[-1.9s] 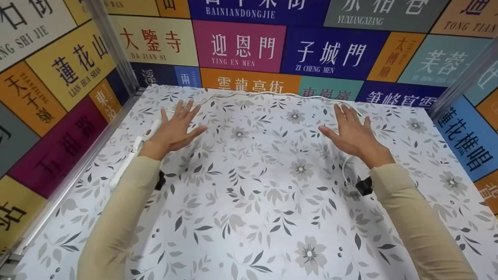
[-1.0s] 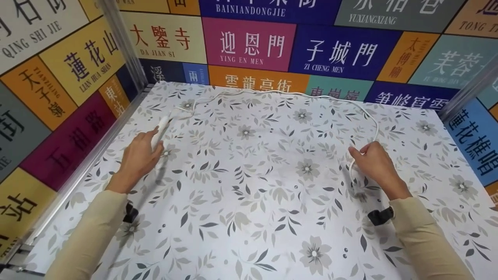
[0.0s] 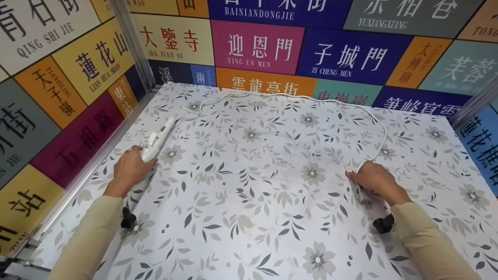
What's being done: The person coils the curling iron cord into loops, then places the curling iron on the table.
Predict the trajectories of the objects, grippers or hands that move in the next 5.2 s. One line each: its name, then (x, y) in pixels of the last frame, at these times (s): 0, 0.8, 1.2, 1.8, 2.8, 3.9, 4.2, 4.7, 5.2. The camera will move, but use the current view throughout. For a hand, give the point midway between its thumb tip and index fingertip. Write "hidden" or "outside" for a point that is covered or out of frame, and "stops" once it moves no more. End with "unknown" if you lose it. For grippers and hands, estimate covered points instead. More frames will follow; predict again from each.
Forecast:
white curling iron with cord: (154, 146) (156, 144) (167, 133) (204, 122) (248, 121) (254, 125) (261, 136) (261, 143) (262, 152)
left hand: (153, 150) (154, 149) (169, 135) (202, 123) (246, 121) (250, 122) (257, 131) (261, 145) (262, 153)
right hand: (360, 175) (385, 172) (384, 162) (333, 145) (297, 117) (284, 137) (286, 142) (297, 140) (306, 138)

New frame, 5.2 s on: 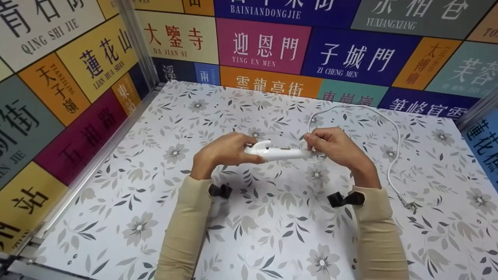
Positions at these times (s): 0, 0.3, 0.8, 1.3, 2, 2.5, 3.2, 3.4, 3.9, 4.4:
white curling iron with cord: (270, 153) (266, 141) (265, 135) (274, 154) (269, 142) (263, 136) (268, 148) (269, 154) (272, 160) (271, 158)
left hand: (267, 153) (265, 142) (264, 136) (273, 152) (267, 144) (261, 136) (266, 146) (265, 154) (267, 162) (266, 157)
right hand: (312, 140) (305, 139) (303, 149) (316, 143) (304, 140) (299, 148) (307, 146) (308, 144) (304, 146) (302, 149)

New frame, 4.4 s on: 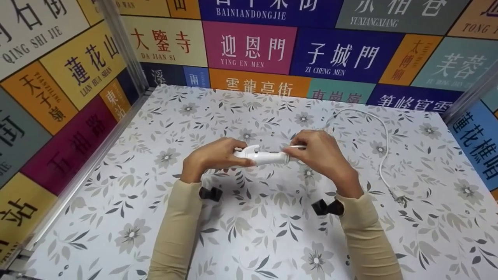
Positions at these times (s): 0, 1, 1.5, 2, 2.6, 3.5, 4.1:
white curling iron with cord: (261, 158) (247, 137) (250, 141) (259, 156) (258, 153) (246, 140) (244, 138)
left hand: (256, 157) (243, 140) (246, 142) (255, 155) (255, 152) (242, 141) (239, 140)
right hand: (292, 148) (279, 153) (288, 152) (293, 140) (290, 138) (277, 145) (271, 157)

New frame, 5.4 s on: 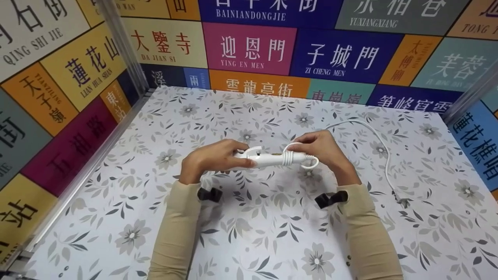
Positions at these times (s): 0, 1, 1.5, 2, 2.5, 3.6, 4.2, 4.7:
white curling iron with cord: (264, 159) (258, 144) (255, 137) (256, 135) (264, 145) (261, 157) (258, 141) (244, 129)
left hand: (258, 160) (253, 144) (248, 138) (249, 138) (258, 146) (255, 156) (252, 141) (240, 133)
right hand: (294, 143) (287, 137) (284, 140) (284, 153) (300, 143) (289, 144) (285, 141) (275, 150)

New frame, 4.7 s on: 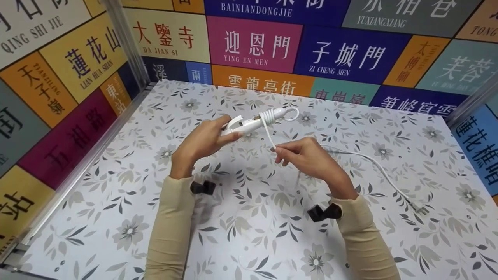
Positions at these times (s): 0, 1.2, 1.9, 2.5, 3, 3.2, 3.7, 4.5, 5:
white curling iron with cord: (247, 126) (262, 151) (268, 160) (264, 139) (260, 132) (257, 129) (261, 131) (268, 154) (271, 166)
left hand: (242, 130) (257, 150) (261, 159) (258, 141) (254, 136) (252, 133) (255, 134) (260, 155) (264, 165)
right hand: (278, 149) (298, 147) (295, 142) (292, 137) (284, 143) (281, 146) (283, 152) (299, 151) (295, 147)

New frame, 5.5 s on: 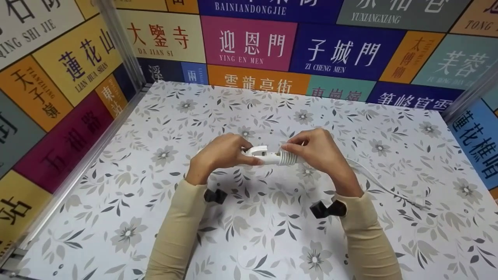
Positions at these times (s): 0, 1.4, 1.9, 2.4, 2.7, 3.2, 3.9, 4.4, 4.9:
white curling iron with cord: (268, 158) (262, 129) (267, 147) (267, 162) (268, 159) (265, 132) (260, 117) (260, 118) (264, 132)
left hand: (261, 157) (258, 133) (260, 150) (260, 162) (261, 160) (261, 136) (256, 120) (257, 122) (263, 133)
right hand: (290, 143) (285, 147) (296, 136) (293, 138) (287, 140) (289, 132) (287, 127) (286, 131) (290, 136)

